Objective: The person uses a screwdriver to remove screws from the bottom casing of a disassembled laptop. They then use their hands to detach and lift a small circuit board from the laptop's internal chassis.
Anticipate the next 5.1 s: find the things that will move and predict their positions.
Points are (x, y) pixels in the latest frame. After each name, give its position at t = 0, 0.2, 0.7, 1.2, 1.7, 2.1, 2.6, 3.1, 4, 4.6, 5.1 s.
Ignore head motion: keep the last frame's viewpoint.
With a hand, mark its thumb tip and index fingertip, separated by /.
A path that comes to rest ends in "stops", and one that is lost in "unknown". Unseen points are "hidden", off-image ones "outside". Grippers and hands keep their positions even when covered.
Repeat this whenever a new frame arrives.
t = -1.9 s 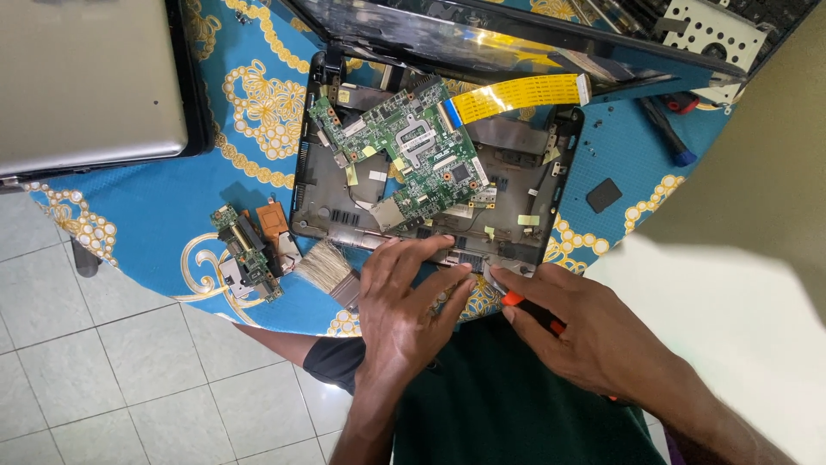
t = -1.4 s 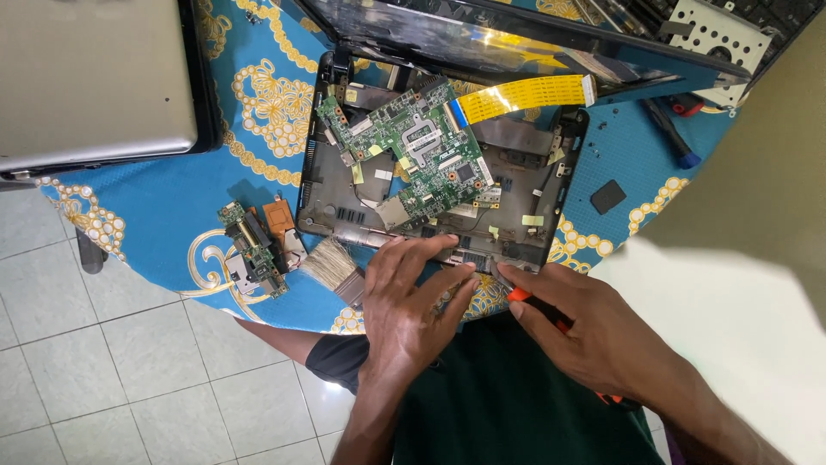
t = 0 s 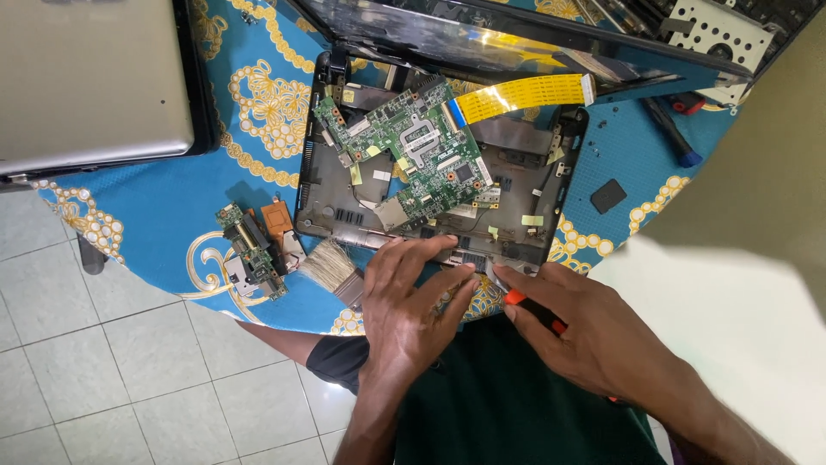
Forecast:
orange and black utility knife: (550, 320) (550, 319) (549, 317) (550, 317) (551, 317) (555, 320) (553, 323) (600, 322) (653, 311) (617, 282) (596, 270)
left hand: (475, 281)/(467, 268) (475, 281)/(467, 269) (473, 281)/(469, 267) (474, 280)/(468, 268) (474, 281)/(468, 268) (474, 280)/(468, 269) (474, 281)/(469, 268) (482, 279)/(478, 258) (498, 245)/(499, 251) (262, 323)/(275, 318) (277, 332)/(259, 318)
right hand: (513, 315)/(495, 263) (513, 314)/(495, 262) (512, 312)/(495, 260) (513, 312)/(496, 262) (516, 313)/(497, 262) (518, 315)/(500, 265) (516, 318)/(501, 266) (566, 297)/(534, 253) (626, 295)/(581, 258) (580, 283)/(555, 250) (558, 272)/(549, 245)

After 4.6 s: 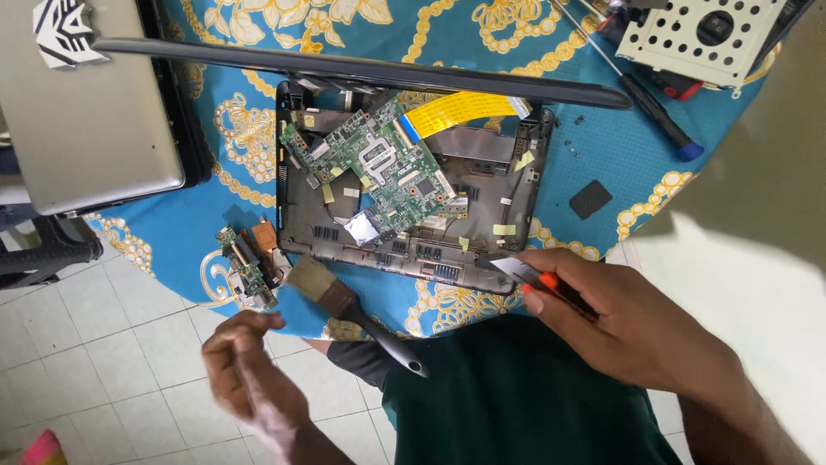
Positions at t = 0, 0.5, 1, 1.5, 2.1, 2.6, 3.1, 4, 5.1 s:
orange and black utility knife: (578, 302) (561, 287) (558, 281) (552, 278) (555, 278) (550, 306) (498, 303) (502, 287) (498, 293)
left hand: (242, 337)/(254, 333) (263, 342)/(245, 331) (460, 279)/(453, 264) (451, 263)/(453, 266) (457, 264)/(454, 261) (218, 382)/(226, 377) (281, 340)/(250, 328) (420, 290)/(409, 272) (419, 288)/(410, 273)
right hand: (534, 303)/(519, 265) (518, 290)/(517, 258) (508, 277)/(513, 264) (508, 273)/(513, 268) (509, 273)/(517, 267) (511, 299)/(492, 263) (452, 290)/(438, 267) (455, 294)/(432, 273) (453, 294)/(427, 268)

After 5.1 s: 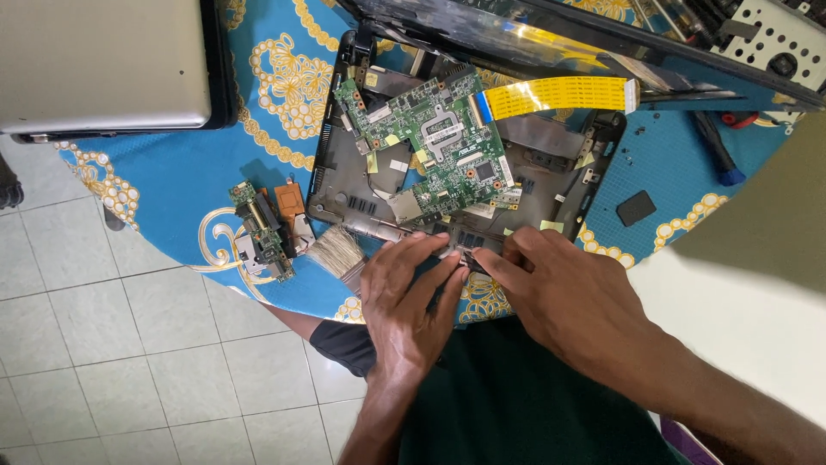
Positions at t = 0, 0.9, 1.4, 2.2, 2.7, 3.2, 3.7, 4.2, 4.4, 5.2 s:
orange and black utility knife: (558, 287) (555, 312) (551, 330) (549, 337) (541, 342) (536, 343) (533, 343) (541, 340) stops
right hand: (506, 283)/(481, 254) (519, 298)/(497, 247) (514, 309)/(491, 259) (500, 288)/(509, 279) (499, 311)/(489, 255) (496, 308)/(486, 258) (490, 308)/(480, 259) (498, 305)/(486, 260) stops

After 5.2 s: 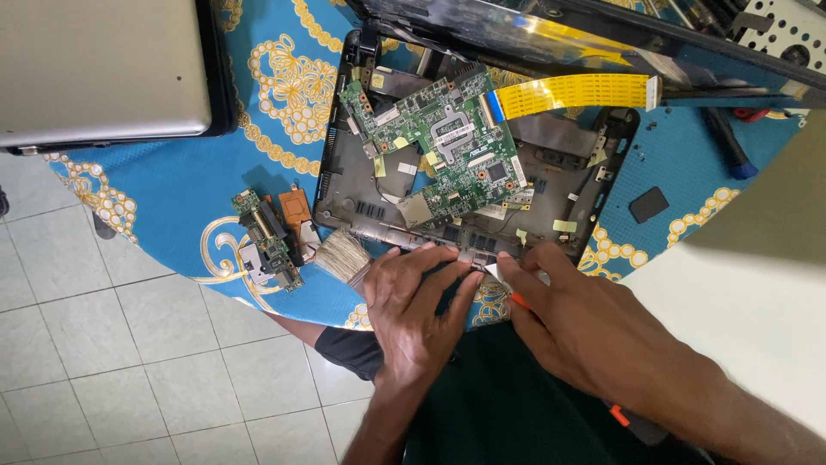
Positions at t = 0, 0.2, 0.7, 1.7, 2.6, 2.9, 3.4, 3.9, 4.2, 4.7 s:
orange and black utility knife: (560, 345) (561, 344) (560, 345) (553, 347) (567, 305) (583, 303) (641, 313) (631, 312) (661, 296) (668, 280)
left hand: (479, 279)/(465, 266) (478, 279)/(464, 266) (477, 281)/(464, 265) (479, 278)/(464, 266) (477, 281)/(463, 266) (475, 281)/(464, 267) (373, 209)/(344, 177) (323, 186)/(320, 152) (339, 197)/(332, 164) (347, 225)/(341, 198)
right hand: (512, 310)/(498, 268) (513, 309)/(498, 270) (510, 308)/(498, 262) (508, 312)/(498, 259) (533, 301)/(503, 244) (546, 300)/(541, 253) (590, 284)/(595, 267) (581, 275)/(593, 285) (617, 253)/(613, 250) (630, 239)/(628, 231)

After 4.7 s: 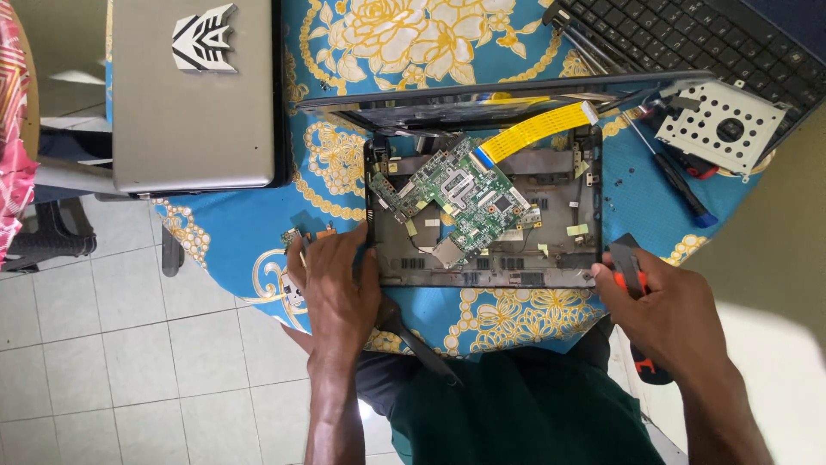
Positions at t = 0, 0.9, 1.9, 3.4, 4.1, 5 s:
orange and black utility knife: (638, 307) (641, 274) (608, 291) (634, 266) (637, 270) (638, 272)
open disassembled black laptop with green motherboard: (483, 192) (475, 195) (462, 202) stops
left hand: (369, 253)/(365, 232) (380, 281)/(368, 257) (508, 293)/(501, 286) stops
right hand: (600, 270)/(605, 266) (608, 237)/(625, 260) (559, 281)/(539, 251) (555, 266)/(548, 257) (554, 265)/(553, 267) (557, 266)/(549, 260)

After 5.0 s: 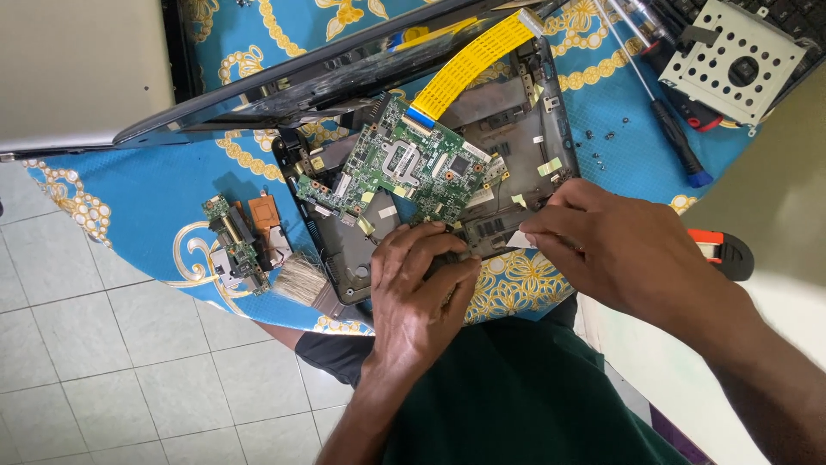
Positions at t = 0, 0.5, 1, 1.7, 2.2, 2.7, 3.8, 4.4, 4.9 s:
right hand: (538, 239)/(529, 231) (534, 240)/(529, 231) (529, 242)/(533, 238) (526, 241)/(540, 249) (525, 244)/(534, 242) (524, 243)/(535, 241) (526, 240)/(531, 235) (525, 241)/(532, 241) (538, 241)/(530, 226)

